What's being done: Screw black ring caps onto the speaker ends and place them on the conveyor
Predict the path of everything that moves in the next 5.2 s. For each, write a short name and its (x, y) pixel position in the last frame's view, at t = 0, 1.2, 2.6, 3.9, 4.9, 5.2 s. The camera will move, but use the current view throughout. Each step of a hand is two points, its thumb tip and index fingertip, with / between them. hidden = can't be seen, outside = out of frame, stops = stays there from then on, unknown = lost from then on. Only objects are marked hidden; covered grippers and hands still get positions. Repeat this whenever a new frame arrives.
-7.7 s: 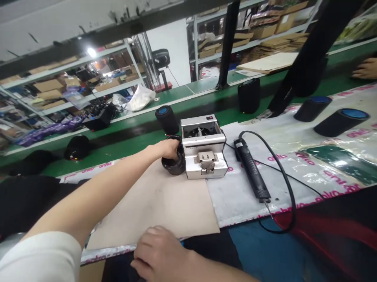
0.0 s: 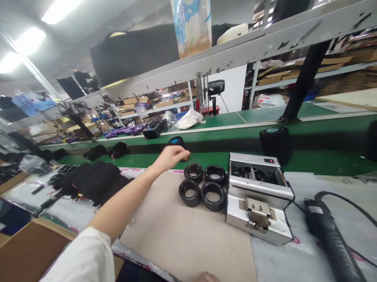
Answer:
black cylindrical speaker with blue end: (177, 145) (144, 157) hidden (143, 223) (157, 221) (157, 220)
black ring cap: hidden hidden (183, 188) (194, 228) (154, 219) (154, 218)
left hand: (187, 154)/(185, 158) (154, 165)/(137, 154) unknown

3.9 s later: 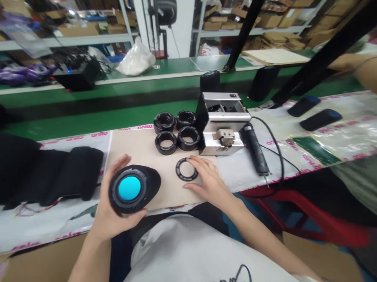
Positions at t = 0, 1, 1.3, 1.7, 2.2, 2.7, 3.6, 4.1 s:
black cylindrical speaker with blue end: (134, 189) (157, 177) (156, 176) (158, 178) (153, 178) (154, 181) (204, 172) (202, 171)
black corded electric screwdriver: (254, 150) (254, 150) (254, 150) (254, 150) (254, 150) (251, 149) (373, 69) (292, 80)
black ring cap: (187, 169) (155, 176) (155, 175) (157, 178) (153, 177) (147, 180) (202, 171) (201, 169)
left hand: (150, 205)/(121, 161) (174, 195)/(139, 152) (175, 198)/(134, 154) (173, 197)/(138, 157) (175, 195)/(146, 155) (165, 190)/(144, 156) (212, 187)/(201, 150) (211, 185)/(201, 148)
right hand: (188, 184)/(188, 161) (160, 197)/(147, 160) (161, 196)/(149, 157) (163, 195)/(144, 153) (172, 205)/(158, 150) (249, 142)/(255, 139) outside/(330, 80) (298, 79)/(275, 96)

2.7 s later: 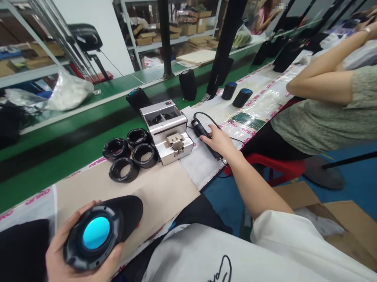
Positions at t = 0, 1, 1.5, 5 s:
black cylindrical speaker with blue end: (105, 230) (153, 192) stops
black corded electric screwdriver: (207, 139) (226, 71) (187, 88) hidden
black ring cap: (95, 234) (151, 192) stops
left hand: (125, 230)/(82, 208) (168, 201)/(142, 173) (168, 200)/(142, 171) (169, 195)/(143, 171)
right hand: (200, 136)/(204, 131) (190, 94)/(195, 87) (163, 98)/(174, 106) unknown

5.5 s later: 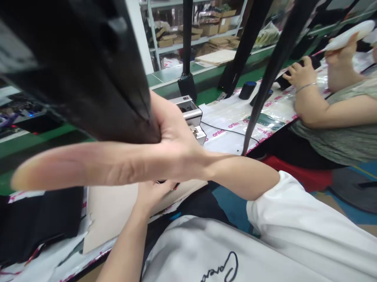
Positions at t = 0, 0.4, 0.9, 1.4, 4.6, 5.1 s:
black corded electric screwdriver: hidden hidden (205, 87) (206, 69) (258, 107) (244, 107)
left hand: (176, 171)/(164, 164) (176, 175)/(159, 157) (181, 178)/(160, 150) (182, 178)/(159, 149) unknown

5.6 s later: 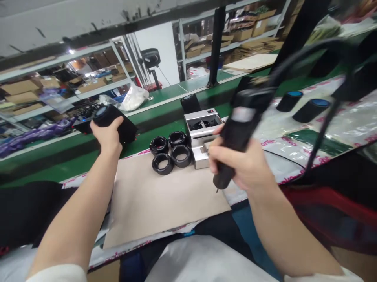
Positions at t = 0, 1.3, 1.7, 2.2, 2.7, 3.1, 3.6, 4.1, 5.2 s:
black cylindrical speaker with blue end: (115, 125) (121, 205) (124, 205) (127, 205) (123, 207) stops
black corded electric screwdriver: (239, 135) (156, 156) (152, 180) (143, 171) (132, 181) (134, 186) (125, 187) (130, 182) (143, 169)
black ring cap: hidden (156, 168) (125, 193) (129, 201) (121, 205) (121, 205) (117, 207) (122, 207) (121, 203)
left hand: (124, 116)/(102, 113) (137, 213)/(108, 190) (144, 213)/(109, 184) (146, 213)/(108, 190) (144, 220)/(105, 187) (144, 221)/(106, 186) (144, 222)/(103, 186) (144, 225)/(111, 185) (130, 216)/(115, 187)
right hand: (206, 148)/(214, 134) (159, 170)/(159, 157) (135, 205)/(138, 182) (135, 211)/(130, 174) (125, 217)/(118, 177) (132, 224)/(120, 183) (125, 228)/(112, 185) (132, 225)/(115, 184) (127, 203)/(131, 171)

